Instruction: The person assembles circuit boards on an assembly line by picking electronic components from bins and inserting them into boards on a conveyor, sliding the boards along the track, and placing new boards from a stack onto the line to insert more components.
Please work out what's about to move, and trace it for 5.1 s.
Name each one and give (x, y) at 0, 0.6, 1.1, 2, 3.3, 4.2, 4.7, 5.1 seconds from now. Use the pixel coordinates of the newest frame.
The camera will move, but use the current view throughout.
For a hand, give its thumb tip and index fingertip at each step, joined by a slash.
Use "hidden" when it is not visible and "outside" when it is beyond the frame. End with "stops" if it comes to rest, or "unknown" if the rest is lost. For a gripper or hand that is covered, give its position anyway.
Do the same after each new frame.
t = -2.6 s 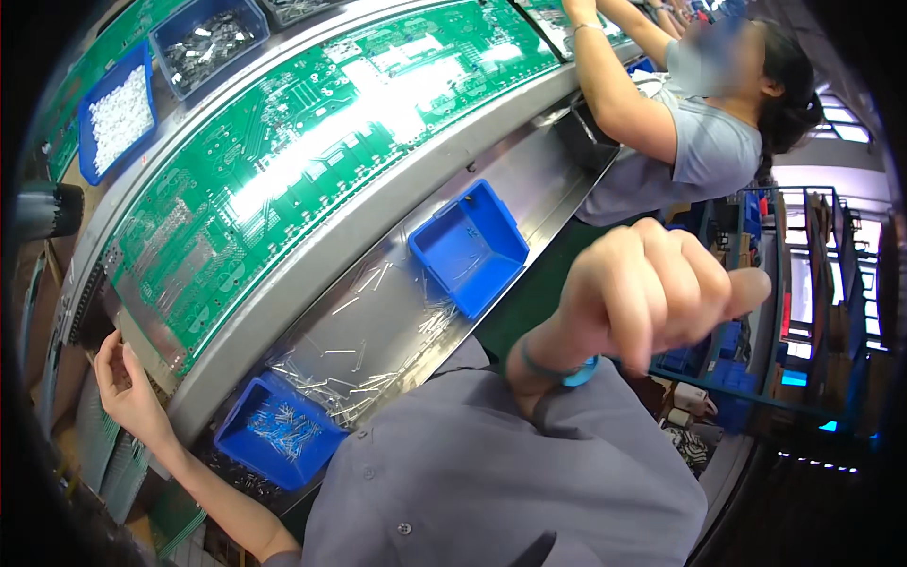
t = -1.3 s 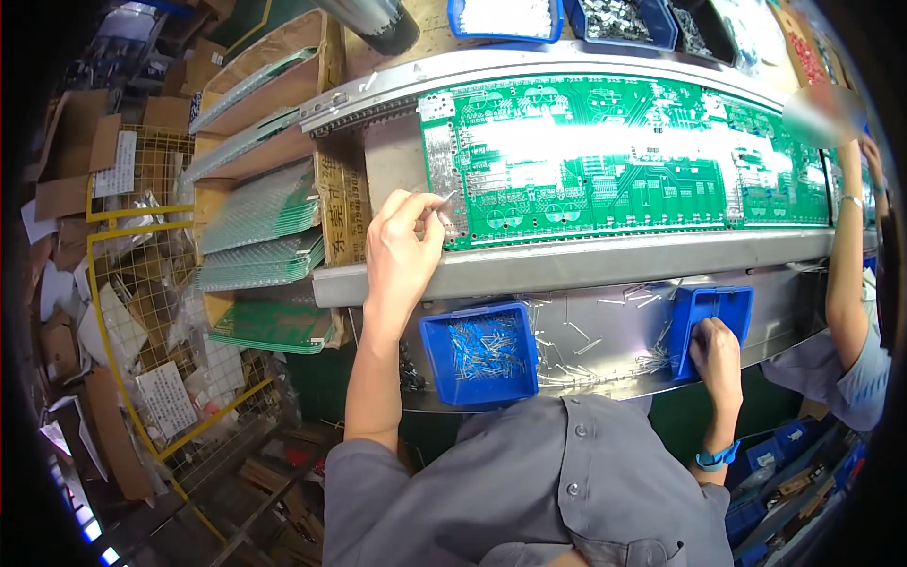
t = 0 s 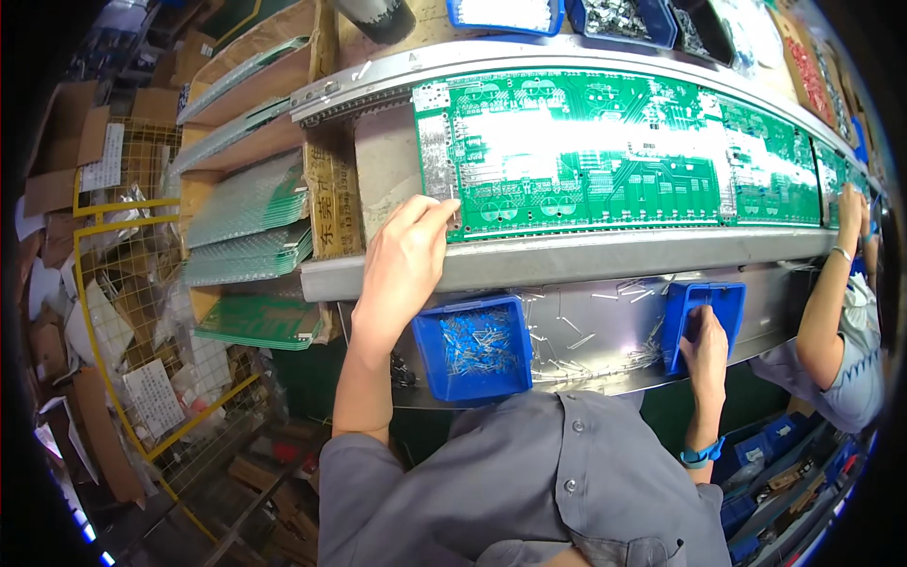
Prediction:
small blue leaded component: hidden hidden (708, 285) (575, 165) (565, 94) (569, 105) (564, 104) (562, 110)
small blue leaded component: hidden hidden hidden (553, 165) (431, 82) (422, 83) (429, 85) (435, 92)
left hand: (443, 223)/(452, 204) (438, 216)/(450, 197) (435, 207)/(448, 193) (543, 176)/(542, 159) (426, 89)/(424, 79) (416, 89)/(415, 77) (419, 89)/(420, 79) (430, 97)/(431, 88)
right hand: (683, 336)/(695, 317) (682, 332)/(690, 329) (706, 296)/(712, 288) (600, 173)/(584, 164) (573, 99)/(567, 90) (574, 109)/(571, 101) stops

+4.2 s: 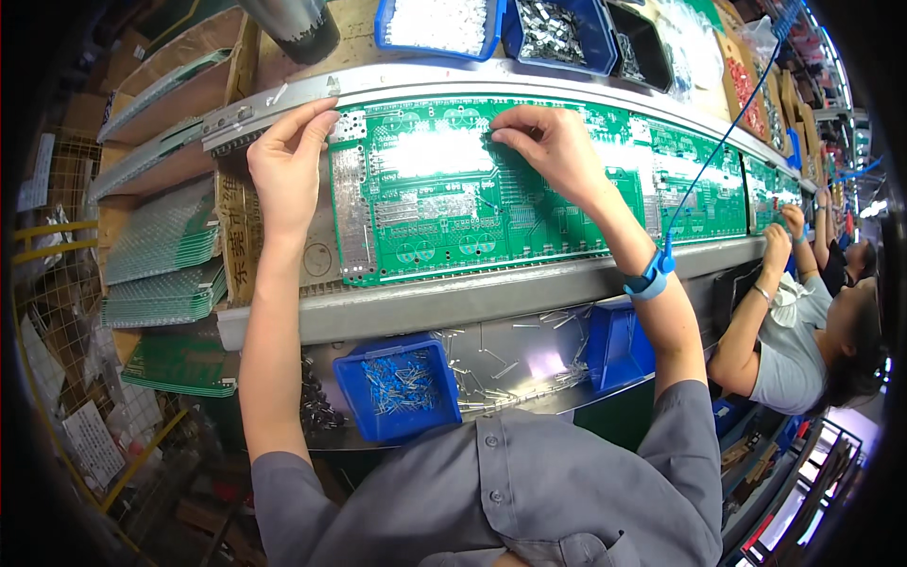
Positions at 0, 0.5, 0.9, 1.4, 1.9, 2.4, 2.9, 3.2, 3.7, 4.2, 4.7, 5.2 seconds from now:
small blue leaded component: (337, 109) (344, 112) (350, 119) (371, 127) (373, 128) (371, 125) (379, 131) stops
left hand: (330, 116)/(331, 102) (334, 117)/(335, 105) (345, 125)/(346, 114) (365, 131)/(366, 122) (367, 130)/(368, 123) (365, 129)/(364, 121) (371, 131)/(370, 124) (374, 130)/(373, 122) (375, 143)/(375, 133) stops
right hand: (496, 137)/(493, 127) (493, 132)/(493, 125) (492, 140)/(490, 132) (495, 212)/(492, 204) (501, 214)/(501, 210) (504, 210)/(503, 207) (494, 182)/(483, 173) (494, 158)/(482, 145) (456, 125)/(450, 116) (443, 123)/(439, 115) (441, 131)/(438, 125) (434, 127)/(435, 119)

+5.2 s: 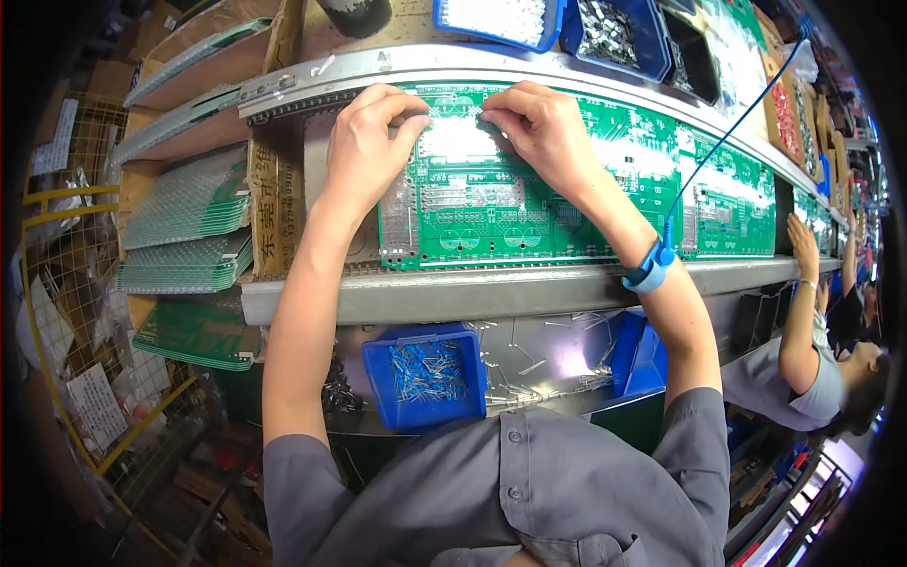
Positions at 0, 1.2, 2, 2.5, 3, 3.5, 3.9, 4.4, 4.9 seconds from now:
small blue leaded component: hidden hidden (646, 345) (634, 215) (489, 100) (486, 101) (488, 107) (485, 108) (488, 114)
left hand: (423, 119)/(422, 109) (374, 101)/(376, 90) (422, 372)/(430, 355) (432, 379)/(438, 369) (437, 369)/(444, 360) (447, 370)/(450, 363) (446, 371)/(450, 360) stops
right hand: (487, 114)/(488, 106) (647, 343)/(652, 337) (649, 350)/(653, 348) (644, 225)/(638, 208) (495, 104)/(492, 96) (493, 105)/(490, 99) (495, 110)/(493, 108) (491, 110)/(490, 104) (495, 118)/(493, 111)

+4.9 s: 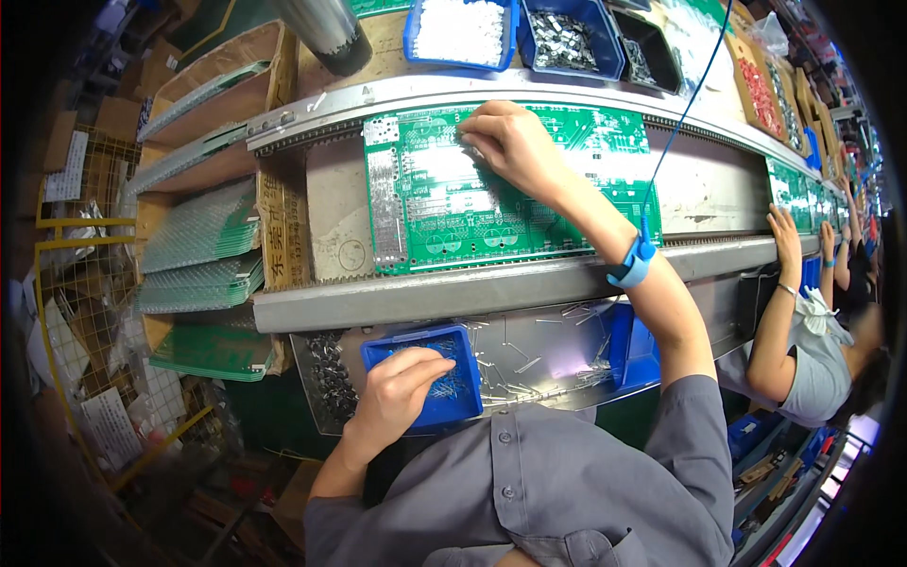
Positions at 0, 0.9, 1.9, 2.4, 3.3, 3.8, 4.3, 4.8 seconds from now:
small blue leaded component: (453, 367) (397, 160) (402, 143) (402, 140) (405, 152) hidden hidden hidden
left hand: (437, 369)/(446, 361) (384, 165)/(389, 157) (395, 149)/(401, 136) (393, 144)/(403, 128) (398, 153)/(399, 144) (432, 399)/(440, 374) (433, 384)/(434, 376) (436, 375)/(440, 366)
right hand: (466, 136)/(464, 130) (431, 395)/(429, 389) (419, 395)/(417, 388) (421, 393)/(419, 387) (433, 405)/(425, 397) (517, 156)/(511, 147) (514, 135)/(511, 126) (513, 139)/(509, 129)

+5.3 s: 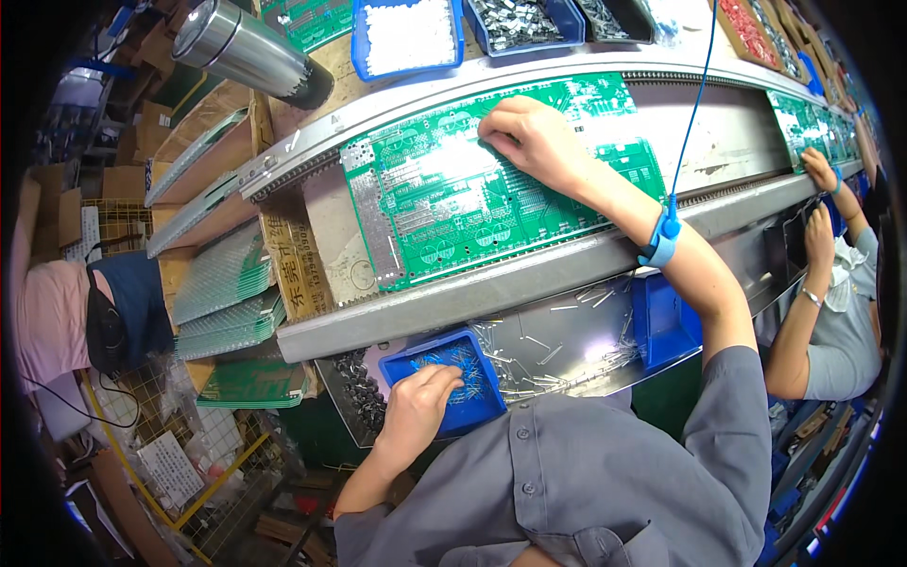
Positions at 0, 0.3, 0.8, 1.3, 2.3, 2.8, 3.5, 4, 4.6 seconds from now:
small blue leaded component: (462, 377) (457, 373) (439, 353) (447, 287) (438, 138) (437, 139) (435, 142) hidden hidden
small blue leaded component: hidden hidden hidden hidden hidden hidden (443, 358) (404, 255) (429, 144)
left hand: (457, 380)/(455, 373) (450, 380)/(451, 374) (427, 353)/(433, 349) (456, 369)/(458, 352) (455, 379)/(458, 370) (452, 383)/(465, 368) (436, 361)/(434, 356) (389, 260)/(397, 251) (421, 149)/(425, 141)
right hand: (490, 137)/(485, 129) (500, 149)/(484, 138) (468, 342)/(447, 325) (464, 286)/(451, 279) (449, 135)/(442, 134) (450, 135)/(440, 135) (447, 139)/(440, 137) (471, 169)/(462, 157) (667, 329)/(670, 313)

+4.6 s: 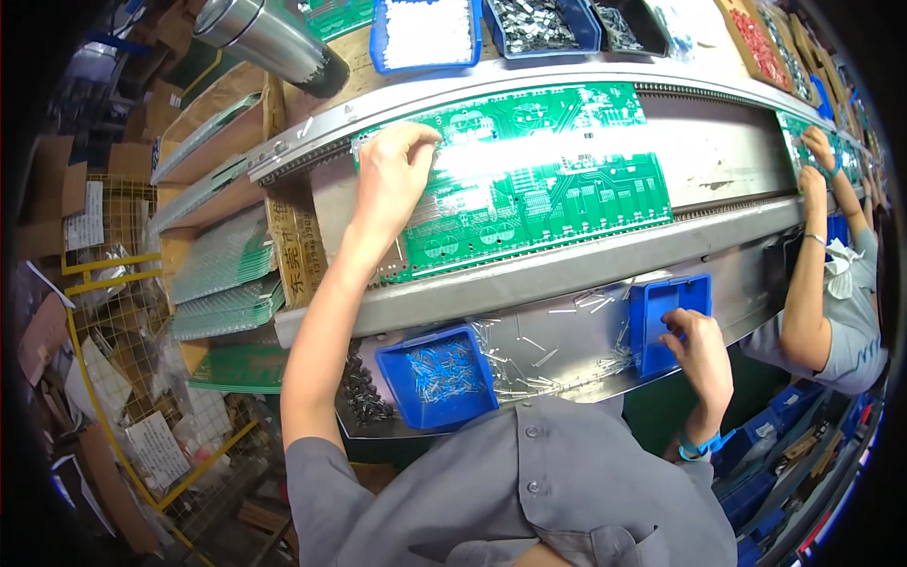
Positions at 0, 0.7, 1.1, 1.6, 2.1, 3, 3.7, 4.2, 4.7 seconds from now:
small blue leaded component: hidden hidden hidden hidden hidden (433, 384) (407, 354) (405, 241) (405, 227)
left hand: (429, 146)/(434, 138) (427, 143)/(432, 133) (426, 141)/(431, 128) (433, 143)/(438, 130) (408, 189)/(409, 182) (421, 388)/(426, 379) (391, 353)/(396, 348) (389, 248)/(398, 238) (396, 231)/(398, 223)
right hand: (662, 339)/(666, 323) (657, 349)/(661, 331) (639, 338)/(636, 318) (461, 415)/(459, 414) (445, 405)/(444, 404) (463, 391)/(459, 383) (468, 401)/(468, 396) (468, 397)/(467, 390) (465, 394)/(463, 388)

